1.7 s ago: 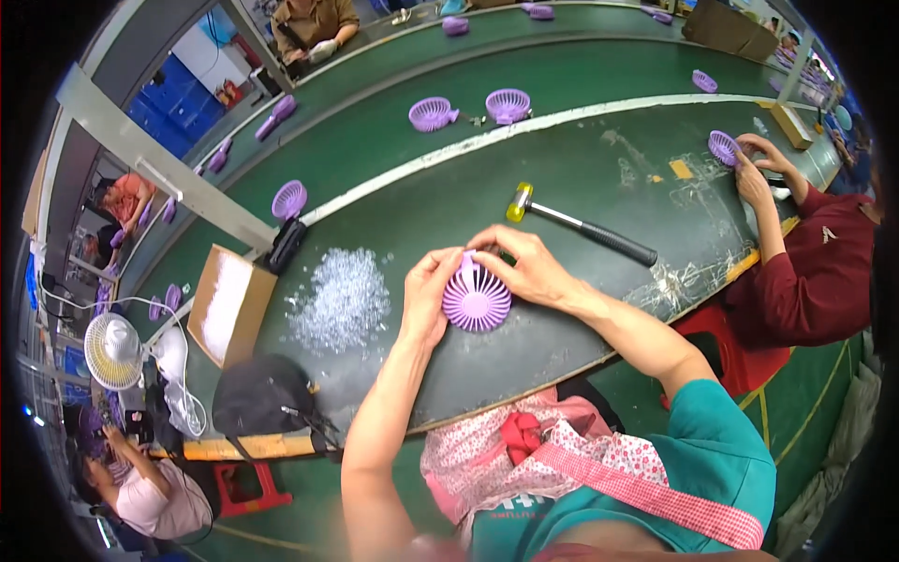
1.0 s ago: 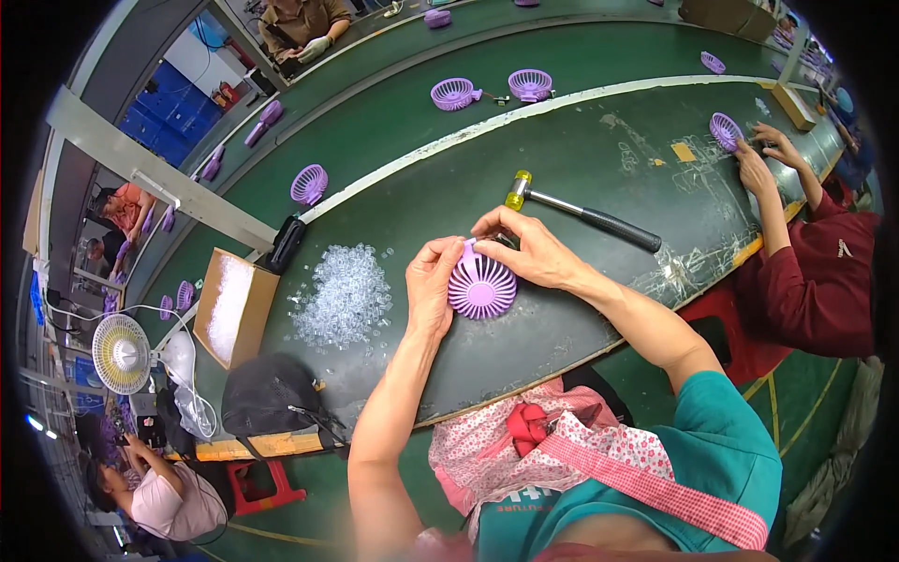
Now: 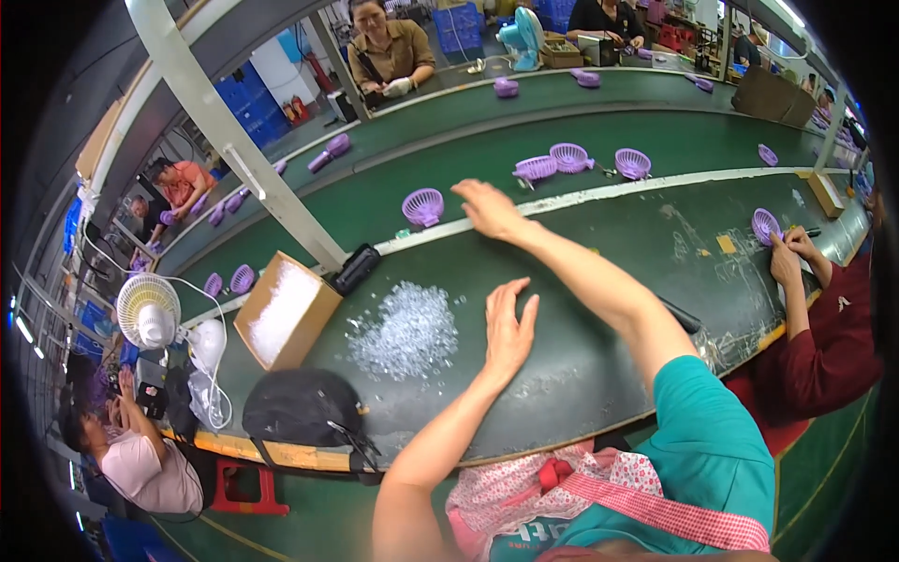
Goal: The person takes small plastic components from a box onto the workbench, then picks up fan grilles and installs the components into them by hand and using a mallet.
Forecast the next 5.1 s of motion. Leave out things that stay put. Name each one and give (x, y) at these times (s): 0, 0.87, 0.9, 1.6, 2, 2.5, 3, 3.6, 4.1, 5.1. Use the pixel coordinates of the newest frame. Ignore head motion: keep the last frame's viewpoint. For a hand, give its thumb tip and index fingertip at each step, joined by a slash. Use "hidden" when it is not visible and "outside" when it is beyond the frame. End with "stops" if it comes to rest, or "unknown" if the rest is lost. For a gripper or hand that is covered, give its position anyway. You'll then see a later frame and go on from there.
purple fan grille: (423, 207) (522, 295) (517, 296) (491, 296) (500, 289) (530, 293) (542, 319) (558, 319) (554, 327) (538, 337)
yellow-headed mallet with black handle: (671, 311) (671, 311) (671, 311) (671, 311) (671, 311) (671, 311) (671, 311) (648, 291) (619, 310) (640, 290)
left hand: (535, 301)/(525, 282) (538, 320)/(548, 305) (534, 320)/(544, 304) (520, 308)/(523, 295) (522, 305)/(524, 294) (534, 313)/(529, 308) (518, 305)/(511, 281) (561, 343)/(557, 311) (565, 354)/(554, 318) (465, 298)/(464, 292)
right hand: (466, 207)/(454, 188) (547, 305)/(534, 289) (541, 307)/(529, 288) (536, 325)/(536, 319) (545, 319)/(546, 317) (556, 306)/(545, 300) (551, 284)/(553, 283) (620, 286)/(622, 262) (598, 300)/(593, 287) (554, 301)/(553, 292)

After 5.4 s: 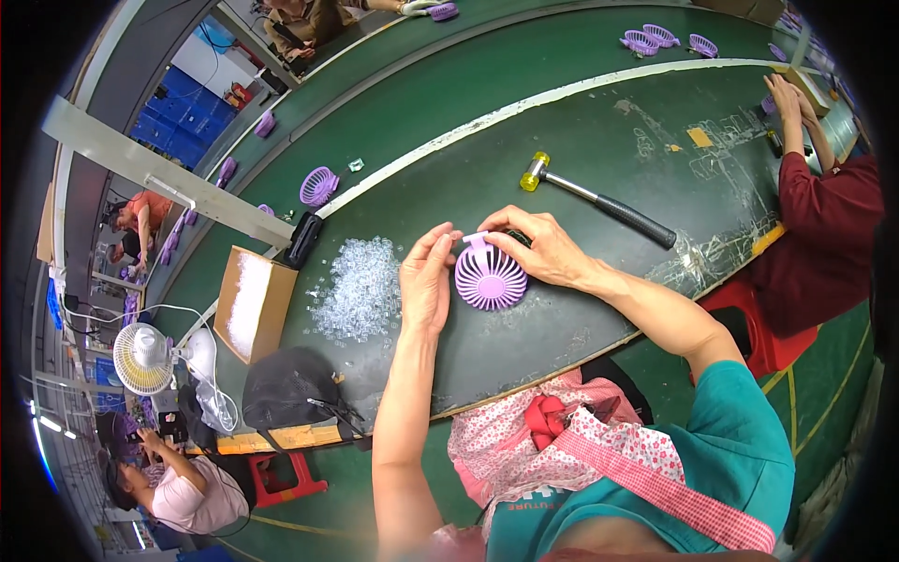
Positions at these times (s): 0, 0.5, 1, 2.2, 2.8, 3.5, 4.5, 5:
purple fan grille: (490, 275) (496, 269) (500, 279) (505, 171) (646, 45) stops
purple fan grille: (319, 185) (319, 185) (319, 185) (319, 185) (421, 122) (451, 240) (471, 231) (497, 253)
left hand: (445, 239)/(447, 225) (462, 247)/(460, 230) (477, 252)/(474, 237) (476, 240)/(453, 215) (486, 243)/(473, 220) (479, 262)/(484, 239) (489, 254)/(480, 250) (480, 243)/(472, 227)
right hand: (492, 238)/(485, 227) (493, 233)/(489, 225) (494, 241)/(487, 233) (520, 142)/(522, 140) (442, 133)/(436, 117) (487, 277)/(470, 224) (501, 239)/(492, 241) (500, 232)/(496, 223)

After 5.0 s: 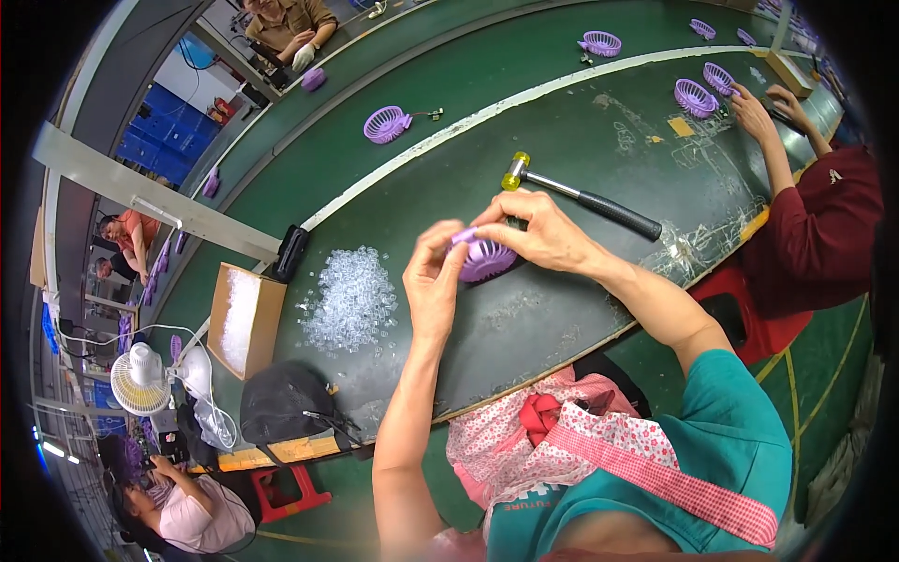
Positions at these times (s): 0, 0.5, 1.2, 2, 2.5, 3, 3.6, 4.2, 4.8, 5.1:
purple fan grille: (482, 256) (498, 257) (493, 262) (481, 271) (477, 276) (489, 288) (473, 284) (461, 192) (449, 132) (449, 132)
left hand: (465, 247)/(456, 231) (502, 278)/(487, 247) (460, 259)/(451, 240) (429, 244)/(434, 232) (445, 245)/(446, 230) (457, 253)/(459, 242) (437, 249)/(441, 244) (414, 246)/(418, 232) (435, 251)/(439, 239) (462, 249)/(455, 231)
right hand: (483, 235)/(480, 227) (556, 200)/(549, 169) (563, 197)/(556, 180) (484, 229)/(481, 220) (476, 234)/(476, 225) (478, 242)/(474, 240) (480, 240)/(483, 232) (488, 166)/(485, 163) (601, 102)/(604, 78) (691, 120)/(694, 114)

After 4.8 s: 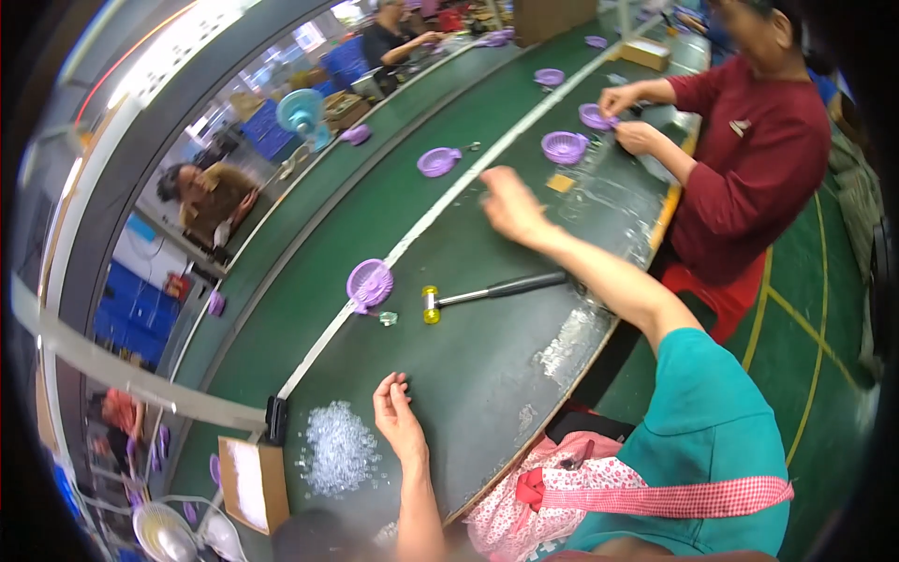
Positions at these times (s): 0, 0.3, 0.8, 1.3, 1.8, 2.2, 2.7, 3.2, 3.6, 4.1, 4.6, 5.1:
purple fan grille: (563, 146) (581, 151) (428, 354) (386, 369) (385, 377) (392, 365) (399, 363) (444, 377) (445, 379) (445, 378) (444, 385) (441, 392)
yellow-headed mallet with black handle: (492, 291) (492, 291) (492, 291) (492, 291) (492, 291) (492, 291) (492, 291) (492, 291) (492, 291) (494, 291) (478, 306) (482, 301)
left hand: (395, 385)/(395, 374) (417, 376)/(407, 363) (466, 375)/(441, 336) (439, 374)/(419, 354) (424, 374)/(417, 362) (421, 371)/(415, 369) (428, 375)/(418, 377) (467, 394)/(437, 373) (469, 399)/(440, 376) (468, 398)/(442, 373) (426, 387)/(414, 375) (356, 397)/(352, 394)
right hand: (491, 199)/(485, 176) (579, 167)/(580, 160) (459, 378)/(455, 371) (449, 364)/(418, 344) (437, 361)/(436, 353) (432, 361)/(429, 354) (434, 374)/(430, 366) (437, 348)/(442, 343) (444, 347)/(442, 343) (483, 293)/(474, 283) (466, 307)/(456, 297) (437, 361)/(433, 353)

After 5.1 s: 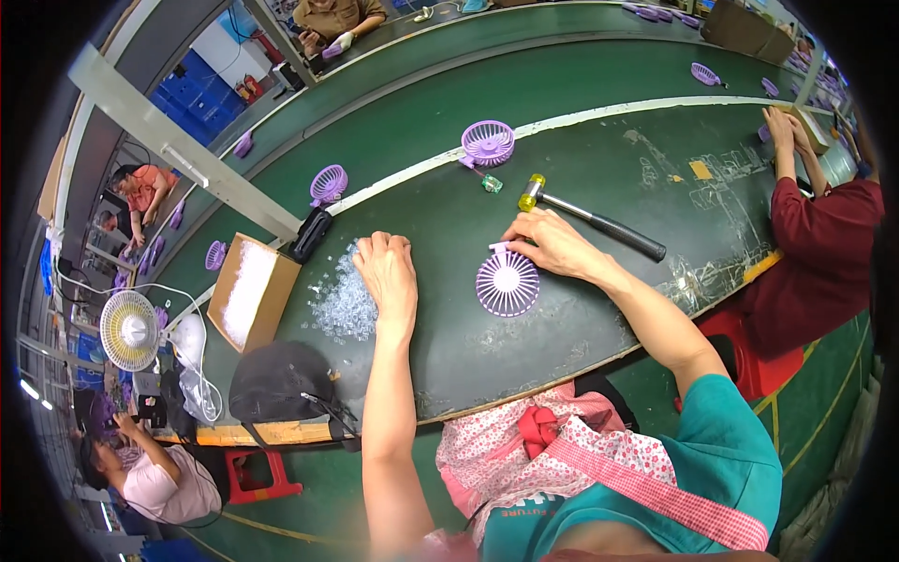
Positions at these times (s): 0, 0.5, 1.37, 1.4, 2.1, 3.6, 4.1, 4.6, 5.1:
purple fan grille: (507, 282) (500, 280) (504, 285) (503, 284) (511, 274) (622, 78) stops
purple fan grille: (329, 184) (329, 184) (329, 184) (329, 184) (329, 184) (477, 219) (479, 250) (480, 234) (526, 257)
left hand: (406, 247)/(404, 242) (460, 247)/(465, 239) (476, 254)/(474, 243) (475, 253)/(474, 243) (472, 248)/(472, 236) (481, 262)/(473, 237) (474, 265)/(474, 256) (486, 261)/(481, 255) (500, 262)/(487, 254)
right hand: (512, 250)/(511, 240) (503, 245)/(497, 235) (500, 250)/(497, 240) (500, 250)/(498, 240) (500, 238)/(495, 234) (492, 251)/(476, 239) (491, 257)/(492, 251) (503, 250)/(496, 240) (512, 254)/(506, 251)

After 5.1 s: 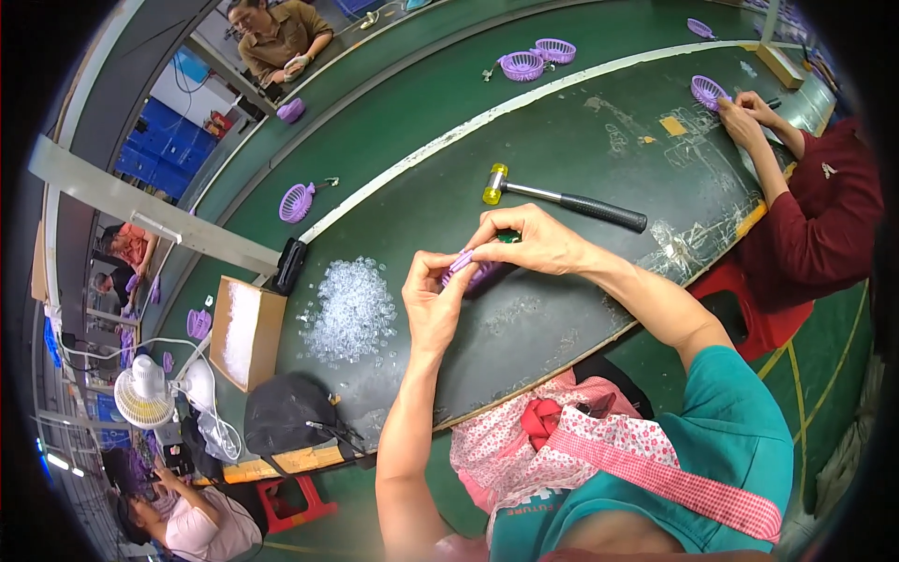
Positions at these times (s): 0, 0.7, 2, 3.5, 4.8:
purple fan grille: (472, 271) (486, 261) (475, 278) (478, 289) (430, 136)
left hand: (469, 266)/(455, 261) (497, 285)/(481, 254) (388, 267)/(383, 262) (449, 258)/(448, 246) (451, 248)/(444, 235)
right hand: (477, 257)/(472, 254) (534, 206)/(525, 180) (477, 247)/(477, 242) (470, 251)/(465, 241) (433, 174)/(424, 153)

